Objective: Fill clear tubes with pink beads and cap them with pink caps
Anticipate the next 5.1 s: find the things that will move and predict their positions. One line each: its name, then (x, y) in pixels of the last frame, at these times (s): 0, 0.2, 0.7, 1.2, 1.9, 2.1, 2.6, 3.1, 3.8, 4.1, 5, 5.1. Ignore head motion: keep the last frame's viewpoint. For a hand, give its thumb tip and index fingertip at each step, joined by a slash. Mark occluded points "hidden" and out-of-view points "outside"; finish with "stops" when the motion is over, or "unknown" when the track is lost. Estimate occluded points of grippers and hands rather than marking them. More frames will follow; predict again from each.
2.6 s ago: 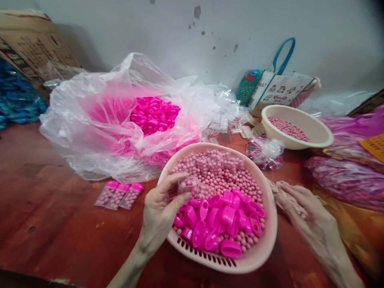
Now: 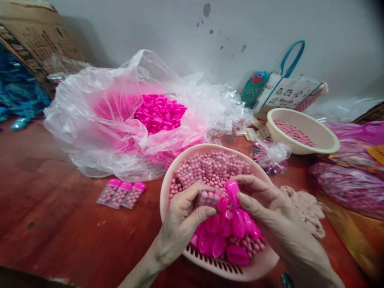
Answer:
clear tube of pink beads: (208, 198) (208, 199) (206, 198) (206, 201) (200, 191) (199, 191) (192, 189) (207, 197) (205, 205) (207, 207) (208, 210) (208, 211)
pink cap: (232, 190) (220, 187) (219, 186) (213, 192) (229, 192) (227, 194) (225, 195) (223, 181) (218, 198) (216, 195) (215, 199) (214, 202)
left hand: (216, 208)/(218, 194) (215, 208)/(217, 195) (212, 207)/(215, 193) (213, 209)/(215, 201) (204, 191)/(210, 186) (201, 192)/(204, 185) (191, 192)/(193, 183) (211, 203)/(212, 191) (212, 211)/(214, 189) (216, 211)/(215, 189) (216, 205)/(215, 188) (217, 209)/(216, 192)
right hand: (236, 196)/(233, 183) (226, 195)/(217, 179) (233, 201)/(220, 178) (227, 203)/(218, 195) (241, 196)/(234, 191) (239, 198)/(233, 194) (236, 196)/(230, 193) (232, 191)/(230, 177) (236, 211)/(222, 199) (238, 206)/(223, 199) (206, 230)/(222, 196) (205, 235)/(220, 201)

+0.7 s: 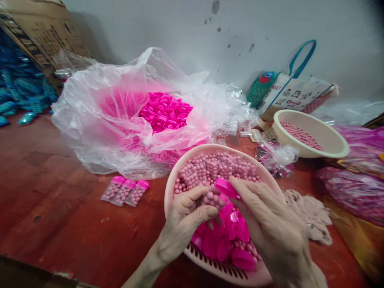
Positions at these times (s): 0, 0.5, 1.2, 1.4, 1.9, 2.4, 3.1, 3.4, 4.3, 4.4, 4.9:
clear tube of pink beads: (212, 200) (212, 203) (206, 192) (204, 192) (197, 190) (215, 199) (212, 207) (213, 208) (215, 212) (215, 213) (204, 205)
pink cap: (226, 188) (220, 194) (236, 194) (234, 196) (231, 197) (232, 183) (225, 200) (223, 197) (222, 201) (221, 204) (214, 196)
left hand: (219, 209)/(222, 195) (219, 211)/(221, 203) (210, 192)/(216, 187) (206, 193)/(209, 186) (197, 193)/(199, 183) (218, 205)/(220, 193) (218, 214)/(220, 191) (223, 214)/(221, 190) (223, 208)/(221, 190) (224, 212)/(223, 194) (214, 204)/(209, 182)
right hand: (241, 204)/(229, 180) (235, 206)/(227, 198) (248, 199)/(241, 194) (246, 201)/(239, 197) (242, 199)/(236, 195) (241, 194)/(240, 179) (245, 215)/(232, 202) (246, 210)/(232, 202) (213, 233)/(230, 199) (211, 238)/(228, 204) (247, 201)/(248, 180)

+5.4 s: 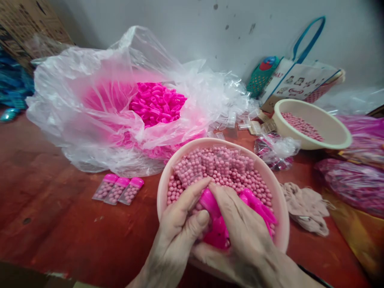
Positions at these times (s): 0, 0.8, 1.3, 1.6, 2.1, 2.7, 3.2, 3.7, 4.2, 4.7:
clear tube of pink beads: (201, 210) (132, 191) (142, 191) (149, 190) stops
pink cap: (208, 199) (145, 180) (155, 179) stops
clear tube of pink beads: hidden hidden hidden hidden hidden (226, 188) (216, 185) (208, 186) (214, 197) (214, 192)
pink cap: hidden hidden hidden hidden hidden (240, 190) (250, 185) (242, 185) (232, 196) (225, 185)
left hand: (209, 211)/(205, 183) (149, 186)/(143, 172) (156, 184)/(160, 174) (205, 195)/(215, 194) (209, 195)/(216, 197) (237, 205)/(234, 184) (224, 188)/(226, 191) (210, 193)/(211, 180) (214, 207)/(221, 196) (219, 196)/(223, 195)
right hand: (201, 232)/(211, 188) (237, 193)/(234, 181) (224, 211)/(217, 199) (229, 210)/(228, 205) (241, 209)/(245, 220) (240, 203)/(231, 185) (250, 199)/(239, 193) (245, 197)/(236, 186) (238, 205)/(226, 192) (237, 204)/(232, 179)

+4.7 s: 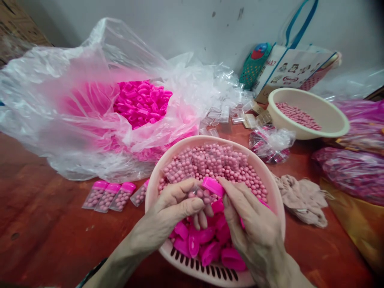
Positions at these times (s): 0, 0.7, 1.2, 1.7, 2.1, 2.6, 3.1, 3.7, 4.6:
clear tube of pink beads: (201, 196) (189, 197) (190, 199) (192, 205) (193, 206) (197, 206) (195, 207) (188, 205) (186, 202)
pink cap: (213, 187) (197, 191) (199, 194) (203, 200) (203, 201) (203, 195) (200, 196) (198, 198) (192, 192)
left hand: (207, 200)/(211, 198) (203, 203)/(205, 203) (204, 204)/(206, 207) (207, 210)/(210, 213) (209, 211)/(210, 219) (213, 206)/(215, 181) (211, 204)/(213, 188) (202, 207)/(202, 177) (199, 198)/(199, 173)
right hand: (227, 206)/(219, 181) (221, 207)/(207, 185) (227, 215)/(214, 189) (225, 216)/(210, 193) (226, 217)/(214, 197) (203, 224)/(209, 191) (200, 222)/(206, 210) (213, 198)/(210, 176) (194, 217)/(197, 182)

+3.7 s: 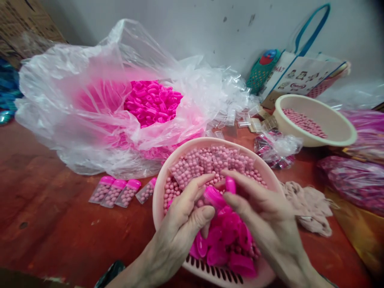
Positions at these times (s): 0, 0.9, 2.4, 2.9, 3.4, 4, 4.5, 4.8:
clear tube of pink beads: (145, 193) (145, 193) (145, 193) (143, 194) (124, 192) (120, 195) stops
pink cap: (154, 182) (154, 182) (154, 182) (152, 190) (136, 186) (132, 188) stops
clear tube of pink beads: (202, 204) (200, 201) (91, 224) (65, 229) stops
pink cap: (214, 198) (209, 191) (101, 210) hidden hidden (85, 213) stops
left hand: (211, 207)/(210, 178) (209, 198)/(208, 173) (100, 220)/(93, 200) (137, 200)/(143, 184) (122, 196)/(127, 180) (151, 224)/(165, 216) (175, 223)/(174, 192) (181, 205)/(185, 191)
right hand: (224, 199)/(222, 177) (202, 216)/(206, 182) (247, 206)/(244, 197) (251, 208)/(245, 195) (248, 203)/(244, 196) (212, 212)/(192, 197) (193, 203)/(197, 196) (197, 204)/(195, 197)

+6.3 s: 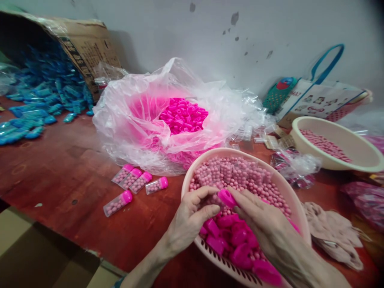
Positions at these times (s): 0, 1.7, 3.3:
pink cap: (227, 198) (221, 196) (218, 194)
left hand: (221, 208)/(226, 196) (218, 205)/(220, 188) (217, 199)/(219, 193)
right hand: (248, 213)/(226, 189) (233, 198)/(213, 197) (214, 214)/(217, 187)

